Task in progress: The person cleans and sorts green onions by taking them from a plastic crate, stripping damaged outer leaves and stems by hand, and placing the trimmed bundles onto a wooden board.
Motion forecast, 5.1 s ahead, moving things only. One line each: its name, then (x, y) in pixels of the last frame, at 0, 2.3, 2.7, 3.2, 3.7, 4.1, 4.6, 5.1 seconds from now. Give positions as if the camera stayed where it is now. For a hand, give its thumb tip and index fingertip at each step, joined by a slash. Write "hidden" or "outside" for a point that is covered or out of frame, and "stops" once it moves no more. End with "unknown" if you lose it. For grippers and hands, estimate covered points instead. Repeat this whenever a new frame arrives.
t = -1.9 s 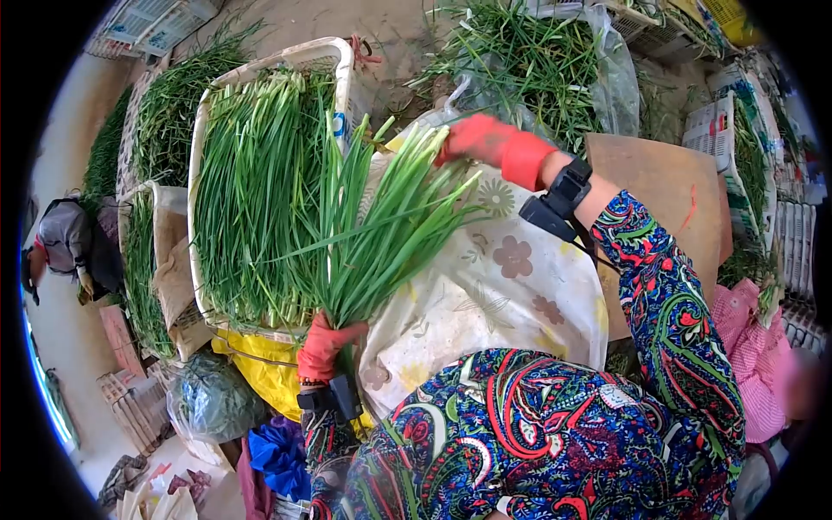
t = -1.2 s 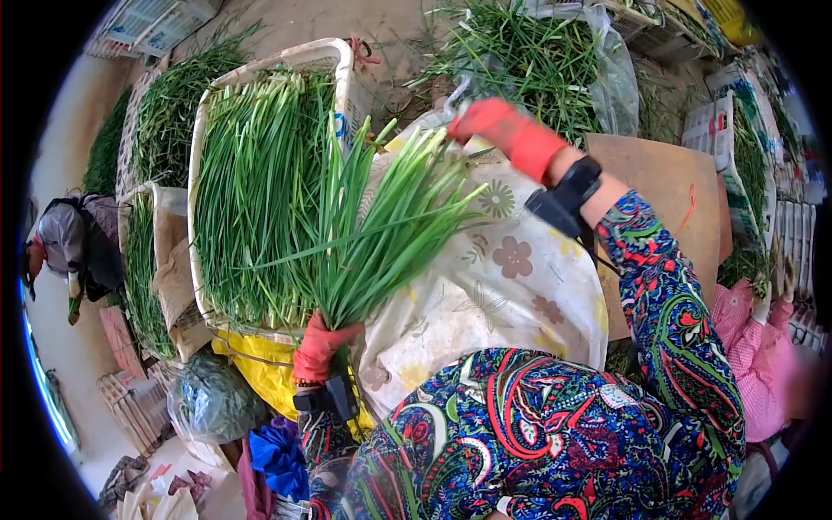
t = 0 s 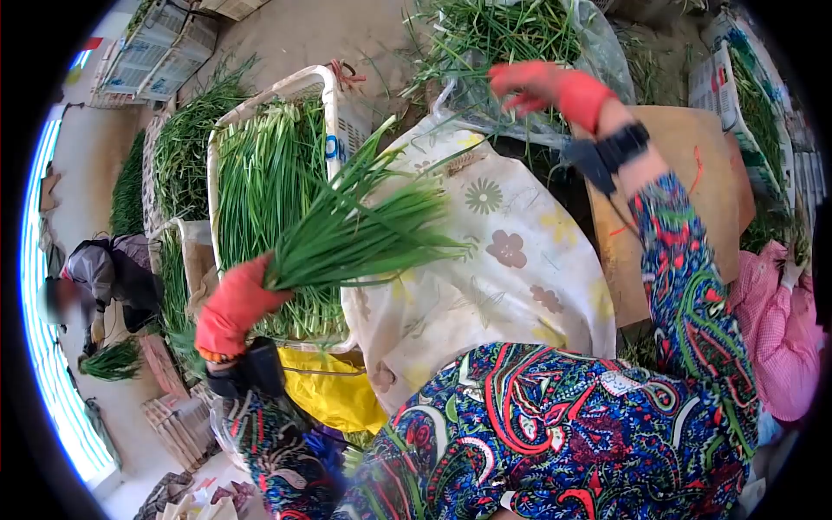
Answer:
bunch of green onions: (354, 234) (407, 287) (386, 302) (396, 294) (396, 296) (392, 290) (401, 302) (403, 317)
left hand: (288, 294)/(283, 255) (388, 367)/(423, 329) (383, 351)/(407, 316) (351, 335)/(413, 315) (353, 320)/(405, 305) (349, 315)/(404, 307) (359, 313)/(403, 296) (355, 305)/(402, 291)
right hand: (495, 84)/(489, 79) (514, 43)/(506, 13) (390, 226)/(358, 218) (427, 84)/(408, 71) (403, 241)/(376, 227) (469, 6)/outside (367, 255)/(363, 247) (284, 288)/(295, 307)

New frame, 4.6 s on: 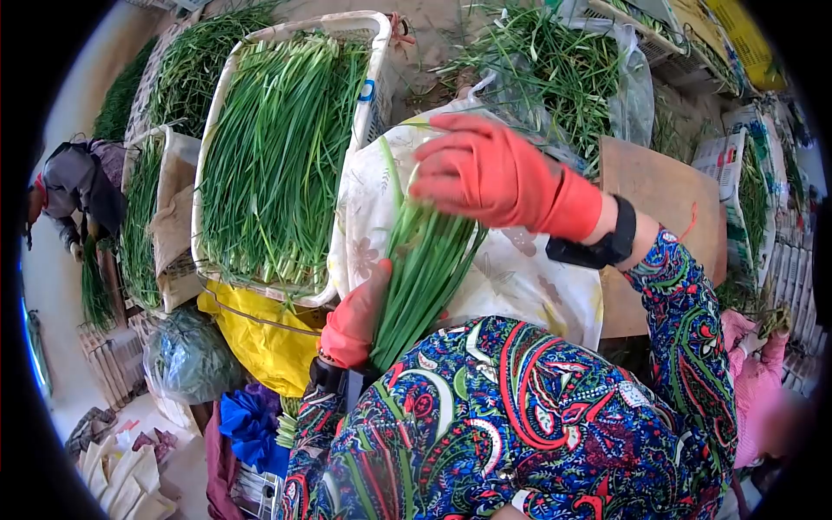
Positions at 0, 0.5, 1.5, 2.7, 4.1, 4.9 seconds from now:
bunch of green onions: (424, 263) (424, 279) (426, 259) (430, 260) (443, 254) (418, 248)
left hand: (378, 264)/(422, 258) (377, 253)/(425, 252) (388, 264)/(428, 262) (419, 292)/(428, 269) (422, 297)/(424, 264) unknown
right hand: (434, 195)/(432, 186) (352, 195)/(347, 227) (420, 202)/(426, 207) (414, 211)/(405, 213) (539, 40)/(543, 33) (405, 302)/(394, 293)

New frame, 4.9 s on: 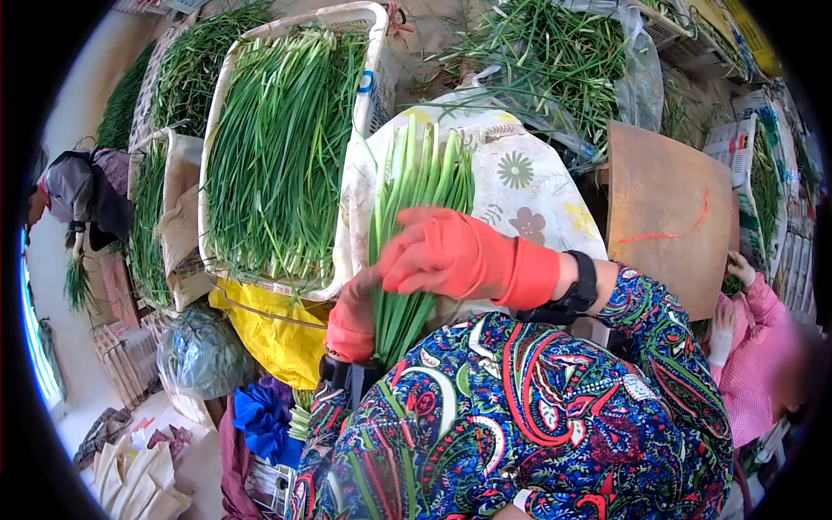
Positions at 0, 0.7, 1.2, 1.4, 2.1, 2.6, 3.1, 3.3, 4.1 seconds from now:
bunch of green onions: (420, 241) (398, 236) (410, 213) (415, 224) (423, 225) (419, 227) (438, 233) (433, 232) (461, 209)
right hand: (406, 296)/(395, 288) (402, 261)/(381, 238) (390, 294)/(380, 283) (375, 358)/(364, 353) (465, 127)/(465, 126) (493, 80)/(478, 69) (478, 138)/(473, 145) (541, 73)/(518, 79) (477, 41)/(428, 23)

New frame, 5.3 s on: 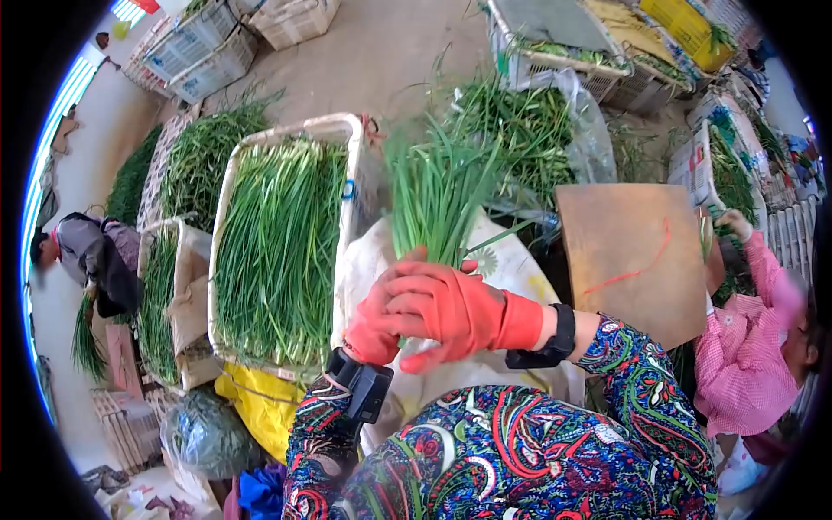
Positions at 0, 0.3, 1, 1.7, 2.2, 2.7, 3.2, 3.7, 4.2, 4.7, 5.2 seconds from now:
bunch of green onions: (432, 214) (413, 233) (377, 242) (365, 239) (363, 241) (355, 262) (363, 275) (366, 269) (378, 275) stops
left hand: (409, 259)/(451, 257) (411, 283)/(457, 284) (396, 319)/(405, 310) (382, 287)/(399, 282) (390, 326)/(390, 307) (375, 342)/(383, 333) (381, 351)/(387, 333) (382, 351)/(391, 341) (401, 360)/(405, 343) (392, 344)/(403, 339) (401, 350)/(403, 329)
right hand: (411, 354)/(378, 325) (374, 324)/(381, 258) (437, 278)/(416, 281) (480, 222)/(463, 222) (380, 299)/(363, 283) (378, 274)/(374, 248) (388, 263)/(385, 276) (505, 78)/(506, 64) (375, 268)/(392, 273) (387, 274)/(395, 288) (384, 244)/(394, 241)

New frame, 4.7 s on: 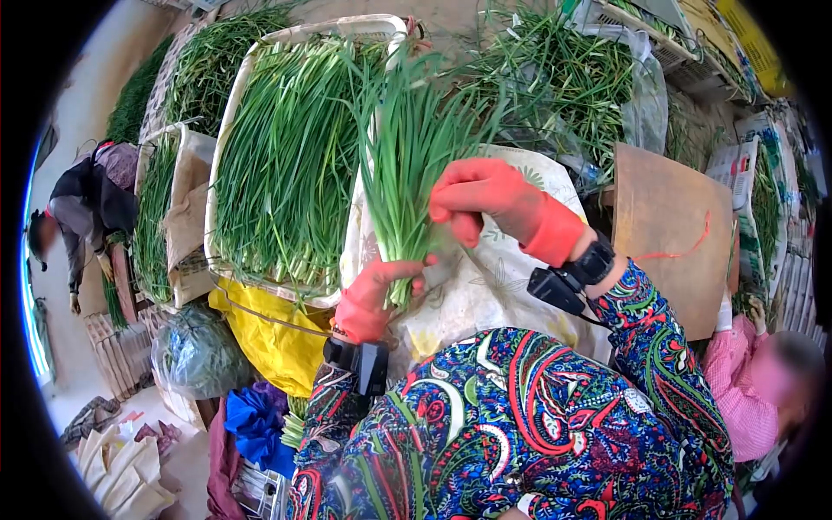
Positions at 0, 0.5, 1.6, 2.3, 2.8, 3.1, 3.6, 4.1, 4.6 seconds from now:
bunch of green onions: (406, 182) (412, 185) (414, 182) (418, 172) (376, 175) (352, 111) (440, 113) (435, 175) (782, 293)
left hand: (418, 270)/(430, 266) (428, 278)/(432, 254) (422, 270)/(433, 266) (415, 298)/(420, 282) (367, 326)/(372, 310) (322, 235)/(321, 192) (287, 168)/(316, 103) (290, 224)/(306, 144) (304, 182)/(300, 150)
right hand: (436, 188)/(441, 207) (425, 154)/(434, 153) (510, 47)/(486, 54) (466, 96)/(480, 62) outside (594, 89)/(589, 104) (326, 226)/(259, 103) (440, 177)/(385, 124) (778, 300)/(798, 273)

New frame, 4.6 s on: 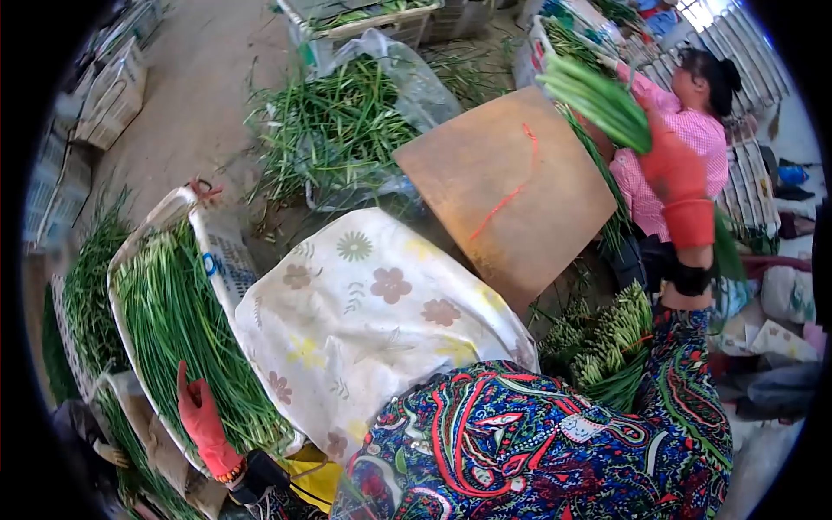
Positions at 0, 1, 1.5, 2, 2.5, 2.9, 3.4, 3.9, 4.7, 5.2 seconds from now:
bunch of green onions: (637, 130) (531, 175) stops
bunch of green onions: hidden hidden hidden hidden hidden (160, 339) (158, 310) (150, 292) (144, 284) (182, 295)
left hand: (200, 383)/(181, 362) (222, 362)/(208, 335) (231, 348)/(219, 318) (219, 361)/(202, 333) (230, 425)/(211, 408) (162, 377)/(156, 370) (157, 314)/(150, 320) (150, 275)/(135, 276) (161, 301)/(128, 286) (177, 303)/(137, 281)
right hand: (639, 141)/(640, 96) (541, 138)/(540, 116) (536, 153)/(540, 148) (643, 134)/(630, 115) (315, 319)/(279, 281) (199, 252)/(202, 268) (191, 252)/(194, 264) (188, 242)/(190, 252) (177, 223)/(176, 242) (188, 213)/(172, 250)

